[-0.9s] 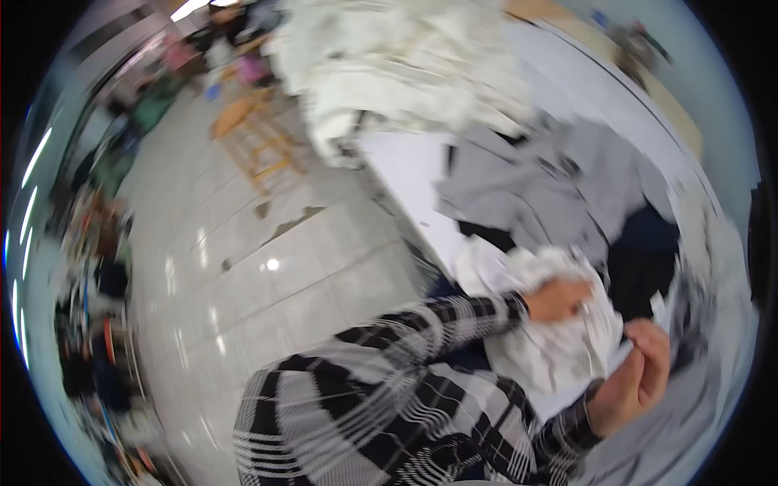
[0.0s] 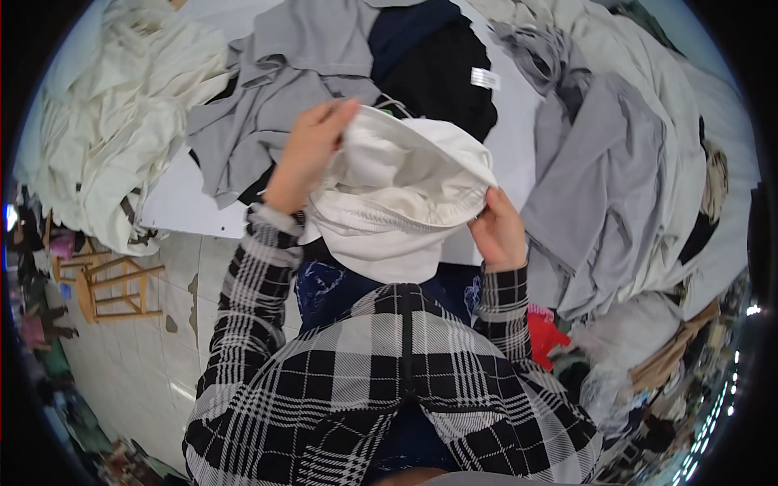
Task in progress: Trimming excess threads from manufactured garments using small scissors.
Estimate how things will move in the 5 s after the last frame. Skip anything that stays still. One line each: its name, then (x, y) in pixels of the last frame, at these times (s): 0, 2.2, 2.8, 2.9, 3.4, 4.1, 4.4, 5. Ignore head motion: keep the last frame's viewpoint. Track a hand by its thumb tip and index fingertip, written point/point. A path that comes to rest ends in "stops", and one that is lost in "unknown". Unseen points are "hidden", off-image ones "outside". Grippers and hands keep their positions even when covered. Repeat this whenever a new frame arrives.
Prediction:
white drawstring shorts: (401, 194) (391, 107) (412, 94) (415, 91) (380, 105) (395, 131) stops
red-handled thread snips: hidden hidden hidden hidden (131, 193) hidden hidden (350, 165)
left hand: (359, 103)/(361, 116) (251, 2)/outside (358, 147)/(356, 135) (343, 122)/(341, 120) (150, 143)/(154, 130) (379, 191)/(380, 181) (372, 150)/(372, 155) (379, 171)/(373, 167)
right hand: (493, 185)/(477, 175) (568, 6)/outside (462, 175)/(485, 167) (456, 176)/(472, 174) (519, 162)/(512, 156) (449, 206)/(454, 164) (422, 200)/(439, 153) (424, 190)/(430, 151)

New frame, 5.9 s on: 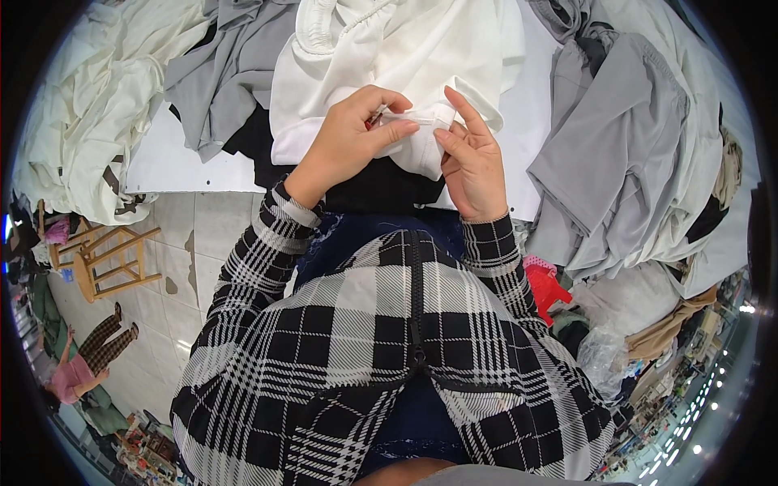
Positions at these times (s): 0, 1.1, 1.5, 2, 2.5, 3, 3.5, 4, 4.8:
white drawstring shorts: (395, 63) (393, 71) (410, 71) (408, 83) (406, 88) (407, 88) (405, 90) (407, 79) (410, 73)
red-handled thread snips: (376, 119) (276, 135) (232, 148) hidden hidden hidden (282, 158) (313, 135) (376, 95)
left hand: (409, 118)/(402, 114) (415, 161)/(425, 128) (277, 154)/(278, 142) (312, 175)/(310, 172) (303, 163)/(302, 158) (298, 161)/(296, 156) (308, 160)/(302, 143) (420, 152)/(436, 131) (407, 98)/(410, 107)
right hand: (438, 129)/(445, 92) (358, 220)/(342, 203) (471, 141)/(460, 109) (518, 133)/(492, 97) (474, 146)/(466, 122) (463, 150)/(468, 120) (462, 150)/(469, 122) (459, 154)/(465, 131) (483, 120)/(464, 115)

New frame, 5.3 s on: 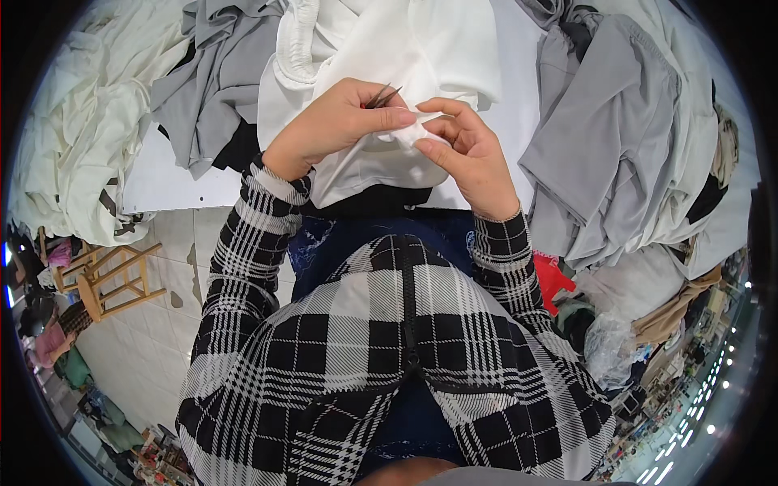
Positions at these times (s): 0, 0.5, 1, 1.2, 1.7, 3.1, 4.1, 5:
red-handled thread snips: (378, 101) (379, 111) (376, 120) (367, 113) (396, 109) (389, 124) (364, 88) (361, 78)
left hand: (410, 114)/(404, 123) (407, 106)/(414, 110) (406, 127)/(410, 117) (402, 121)/(408, 123) (415, 113)/(409, 108) (403, 141)/(389, 107) (407, 93)/(407, 68) (401, 88)/(401, 68)
right hand: (425, 142)/(418, 116) (421, 127)/(421, 92) (427, 123)/(428, 90) (421, 128)/(419, 102) (423, 124)/(426, 115) (427, 122)/(427, 112) (440, 115)/(443, 78) (461, 106)/(476, 72)

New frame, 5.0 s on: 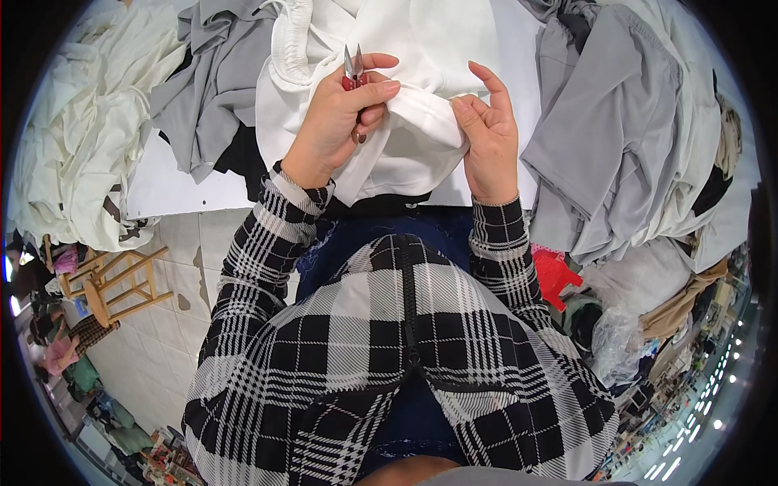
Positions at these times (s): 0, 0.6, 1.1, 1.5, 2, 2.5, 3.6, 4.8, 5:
white drawstring shorts: (389, 75) (389, 76) (387, 68) (383, 67) (373, 67) (349, 55) (319, 63) (336, 69) (337, 73)
red-handled thread snips: (354, 78) (352, 77) (369, 87) (365, 91) (348, 94) (363, 117) (391, 98) (280, 101) (298, 102)
left hand: (394, 85)/(395, 66) (391, 84)/(391, 66) (401, 90)/(403, 86) (393, 84)/(403, 92) (379, 86)/(382, 95) (393, 118)/(381, 99) (408, 110)/(391, 86) (319, 102)/(328, 90) (334, 100)/(337, 91)
right hand: (457, 101)/(470, 66) (433, 114)/(446, 66) (437, 103)/(455, 54) (416, 116)/(450, 62) (405, 128)/(422, 71) (466, 127)/(469, 114) (428, 79)/(413, 74) (383, 50)/(369, 65) (379, 52)/(366, 66)

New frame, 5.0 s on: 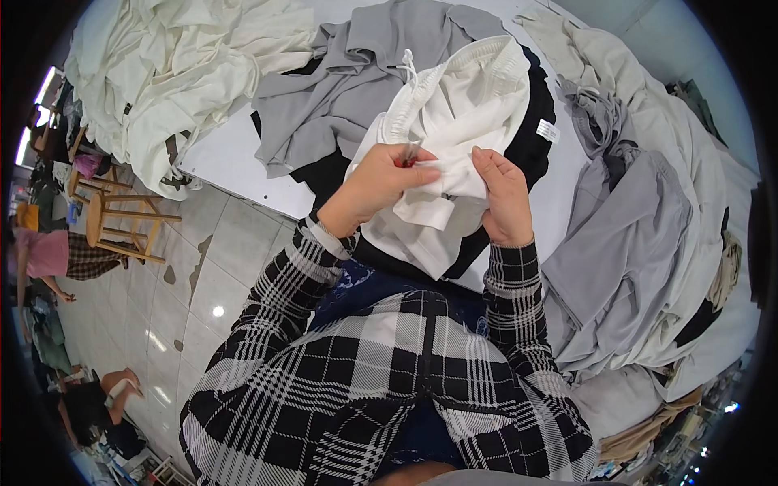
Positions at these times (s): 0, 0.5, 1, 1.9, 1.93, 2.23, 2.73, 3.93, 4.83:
white drawstring shorts: (444, 152) (444, 156) (438, 143) (432, 149) (438, 148) (442, 139) (446, 135) (449, 154) (446, 156)
red-handled thread snips: (407, 159) (385, 152) hidden hidden hidden (455, 168) (454, 152) (395, 145) (430, 180)
left hand: (437, 171)/(436, 165) (414, 156)/(414, 160) (440, 184)/(437, 172) (372, 113)/(363, 96) (385, 121)/(378, 100) (476, 192)/(486, 164) (479, 179)/(479, 173) (430, 141)/(421, 117) (445, 193)/(433, 156)
right hand: (479, 151)/(464, 157) (474, 162)/(460, 170) (461, 195)/(471, 181) (508, 149)/(491, 134) (505, 150)/(487, 136) (509, 156)/(493, 135) (505, 173)/(493, 147) (453, 177)/(441, 174) (457, 179)/(444, 169)

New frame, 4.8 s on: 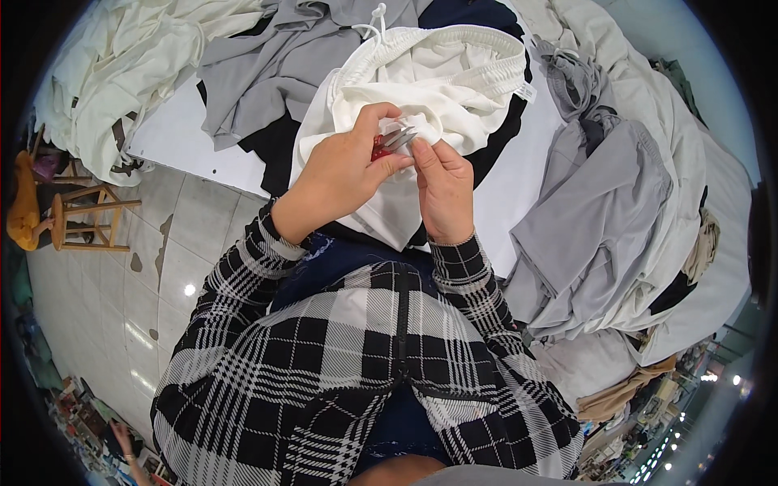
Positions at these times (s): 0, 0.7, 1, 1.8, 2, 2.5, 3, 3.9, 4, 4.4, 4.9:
white drawstring shorts: (407, 115) (412, 113) (412, 115) (412, 116) (408, 115) (412, 114) (411, 114) (420, 119) (425, 120) (419, 128) (421, 133)
red-handled thread snips: (389, 142) (390, 140) (390, 143) (369, 141) (381, 143) (394, 138) (390, 140) (425, 163) (425, 173) (404, 205) (404, 206)
left hand: (406, 157)/(392, 115) (409, 157)/(395, 98) (406, 155)/(395, 98) (403, 154)/(390, 110) (405, 152)/(393, 121) (413, 150)/(396, 122) (413, 149)/(397, 128) (426, 180)/(449, 161) (430, 184)/(445, 169) (408, 196)/(421, 186) (409, 200)/(420, 188)
right hand: (420, 141)/(405, 130) (424, 139)/(410, 148) (422, 141)/(410, 154) (431, 140)/(417, 145) (437, 144)/(425, 134) (437, 143)/(421, 135) (427, 144)/(415, 137) (477, 192)/(476, 177) (487, 196)/(489, 174) (490, 189)/(487, 165) (489, 192)/(513, 161)

